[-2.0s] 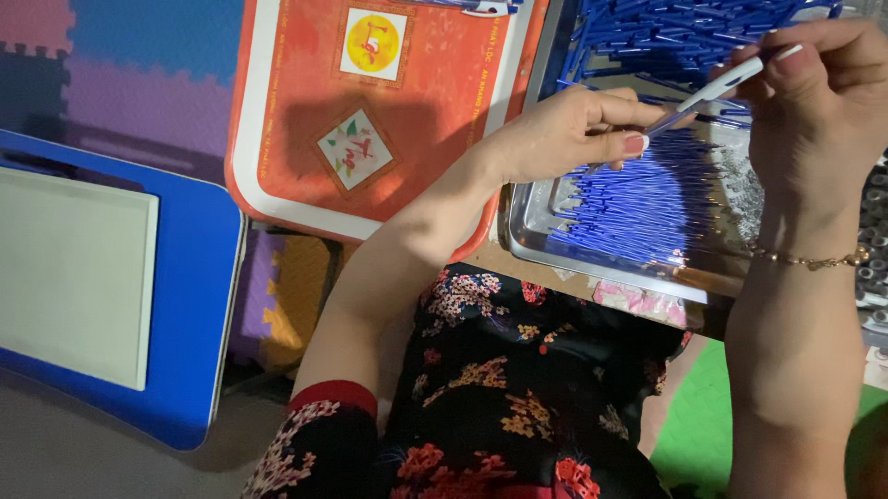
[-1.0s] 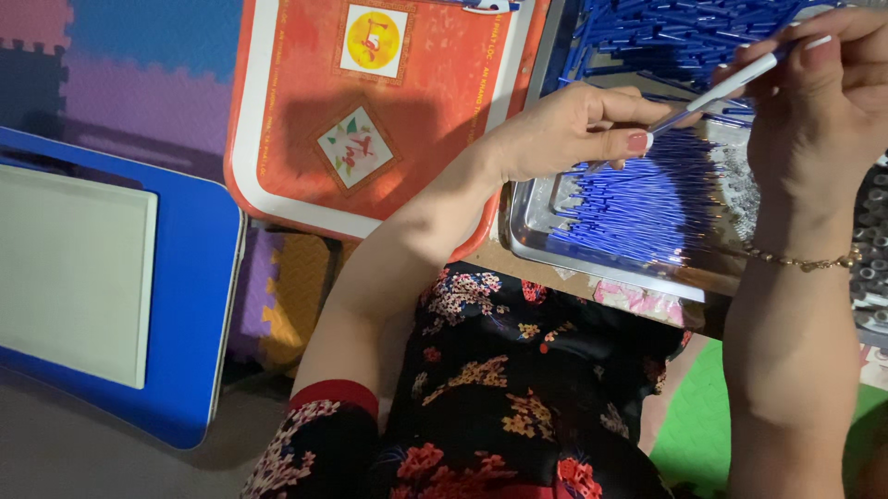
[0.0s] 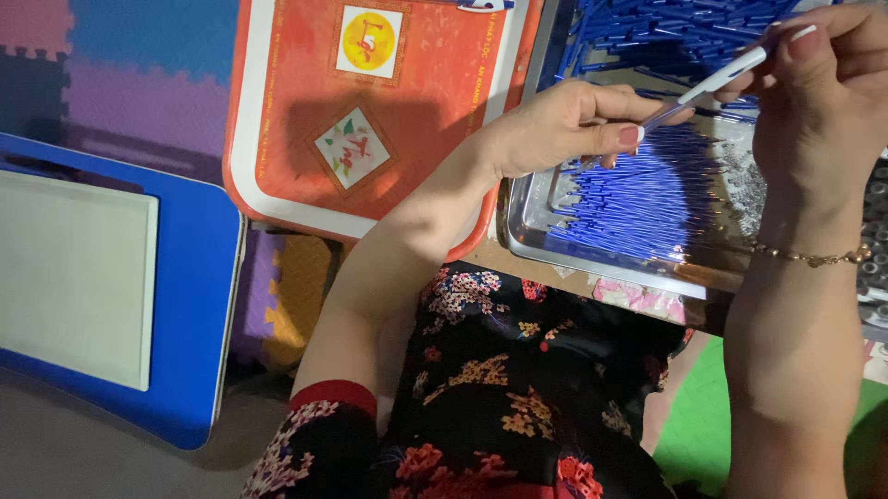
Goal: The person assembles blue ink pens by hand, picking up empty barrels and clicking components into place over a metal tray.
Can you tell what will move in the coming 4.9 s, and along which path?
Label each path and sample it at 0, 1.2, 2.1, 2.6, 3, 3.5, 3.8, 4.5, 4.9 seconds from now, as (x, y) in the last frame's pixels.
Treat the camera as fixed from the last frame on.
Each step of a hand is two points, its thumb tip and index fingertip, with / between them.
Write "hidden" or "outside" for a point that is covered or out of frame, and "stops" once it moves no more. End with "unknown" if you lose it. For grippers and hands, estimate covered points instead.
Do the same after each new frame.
clear pen barrel with white grip: (683, 101) (675, 109) (648, 107) (593, 48) (463, 15) outside (451, 3) stops
clear pen barrel with white grip: hidden hidden hidden hidden hidden hidden hidden (698, 81) (653, 50)
blue pen plunger: (773, 42) (757, 59) hidden hidden hidden (510, 2) (511, 11) stops
left hand: (641, 140)/(682, 112) (639, 145)/(676, 123) (647, 114)/(662, 126) (590, 61)/(608, 25) (449, 24)/(458, 10) outside/(449, 6) outside/(473, 16) (658, 88)/(700, 59) (621, 73)/(657, 32)
right hand: (790, 37)/(777, 37) (767, 48)/(774, 61) (728, 54)/(731, 53) (788, 21)/(789, 12) outside/(869, 23) (868, 40)/(865, 42) (863, 55)/(874, 51) (712, 82)/(738, 51) (754, 136)/(766, 126)

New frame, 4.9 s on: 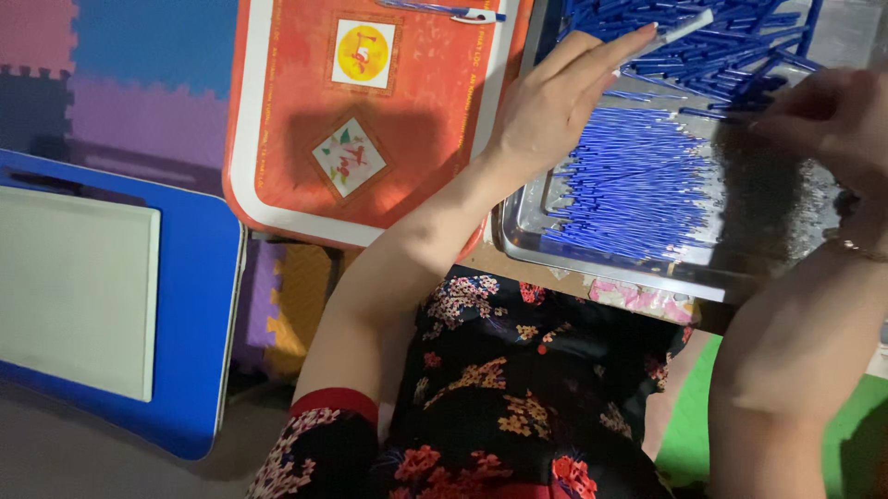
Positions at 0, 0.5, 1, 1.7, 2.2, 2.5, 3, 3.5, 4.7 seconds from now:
clear pen barrel with white grip: (641, 50) (635, 59) (642, 83) (654, 85) (641, 66) (603, 36) (603, 30) (641, 85) (635, 79)
thin blue ink refill: (622, 94) (622, 94) (622, 94) (622, 94) (622, 94) (622, 94) (690, 61) (780, 17) hidden
left hand: (612, 74)/(643, 32) (616, 77)/(644, 31) (624, 89)/(658, 55) (623, 95)/(661, 64) (620, 83)/(649, 43) (599, 50)/(627, 11) (597, 45)/(624, 8) (627, 100)/(666, 82) (622, 93)/(658, 73)
right hand: (746, 132)/(758, 123) (726, 140)/(737, 140) (794, 37)/(795, 25) (752, 31)/(782, 19) (765, 38)/(769, 32) (681, 87)/(688, 81) (635, 92)/(641, 85) (805, 15)/(810, 16) (727, 58)/(730, 36)

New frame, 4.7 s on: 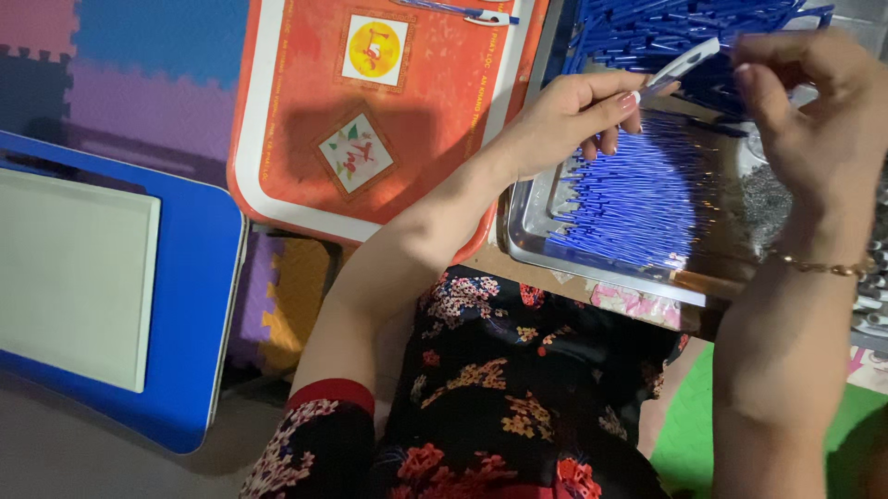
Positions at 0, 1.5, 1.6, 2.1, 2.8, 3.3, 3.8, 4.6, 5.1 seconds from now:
clear pen barrel with white grip: (645, 89) (651, 109) (650, 107) (646, 108) (645, 110) (648, 109) (652, 110) stops
blue pen plunger: hidden (752, 61) (744, 63) (734, 65) (730, 67) (729, 64) hidden hidden (744, 65)
left hand: (632, 102)/(668, 83) (637, 119)/(667, 100) (636, 118)/(666, 100) (632, 119)/(660, 96) (631, 123)/(663, 102) (639, 120)/(668, 100) stops
right hand: (736, 72)/(739, 51) (784, 47)/(808, 19) (771, 45)/(799, 22) (761, 42)/(777, 45) (751, 57)/(752, 41) (736, 60)/(736, 52) (756, 56)/(752, 57) (746, 56)/(746, 63) (755, 60)/(751, 60)

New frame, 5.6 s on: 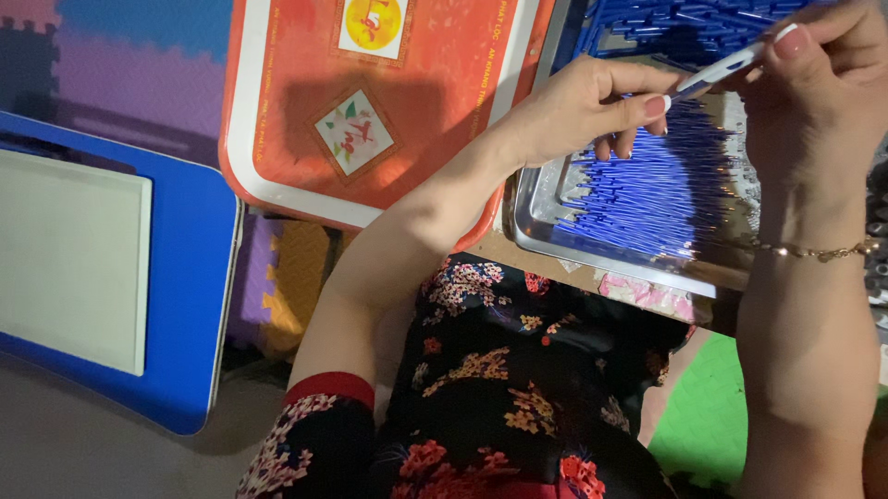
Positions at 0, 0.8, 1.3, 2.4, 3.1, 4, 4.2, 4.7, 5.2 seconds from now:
clear pen barrel with white grip: (680, 94) (668, 85) (457, 21) outside stops
clear pen barrel with white grip: hidden hidden hidden hidden hidden (647, 62) (648, 76) (660, 89) (658, 85)
blue pen plunger: hidden hidden (517, 28) hidden outside stops
left hand: (662, 108)/(692, 86) (662, 88)/(680, 78) (459, 17)/(474, 9) (578, 13)/outside (679, 97)/(732, 39) (645, 72)/(673, 24) (650, 87)/(678, 40) (661, 99)/(694, 63) (656, 93)/(692, 56)
right hand: (779, 36)/(790, 44) (762, 32)/(772, 37) outside/(874, 12) outside (698, 78)/(735, 59) (733, 142)/(748, 136) (766, 101)/(762, 110) (786, 32)/(804, 23) (747, 40)/(753, 30)

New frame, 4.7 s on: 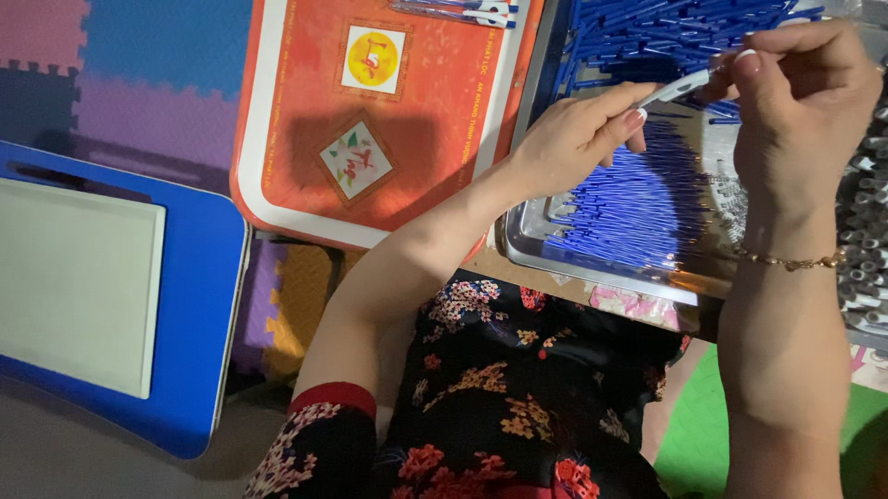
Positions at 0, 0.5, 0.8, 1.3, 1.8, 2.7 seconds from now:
clear pen barrel with white grip: (635, 108) (634, 104) (622, 77) (613, 61) (623, 83) (623, 92)
left hand: (636, 116)/(665, 84) (632, 112)/(663, 78) (622, 90)/(645, 53) (611, 72)/(636, 34) (620, 95)/(649, 63) (625, 100)/(653, 72)
right hand: (742, 54)/(757, 47) (709, 63)/(714, 54) (669, 88)/(679, 74) (649, 104)/(663, 107) (789, 23)/(788, 47) (687, 73)/(685, 30)

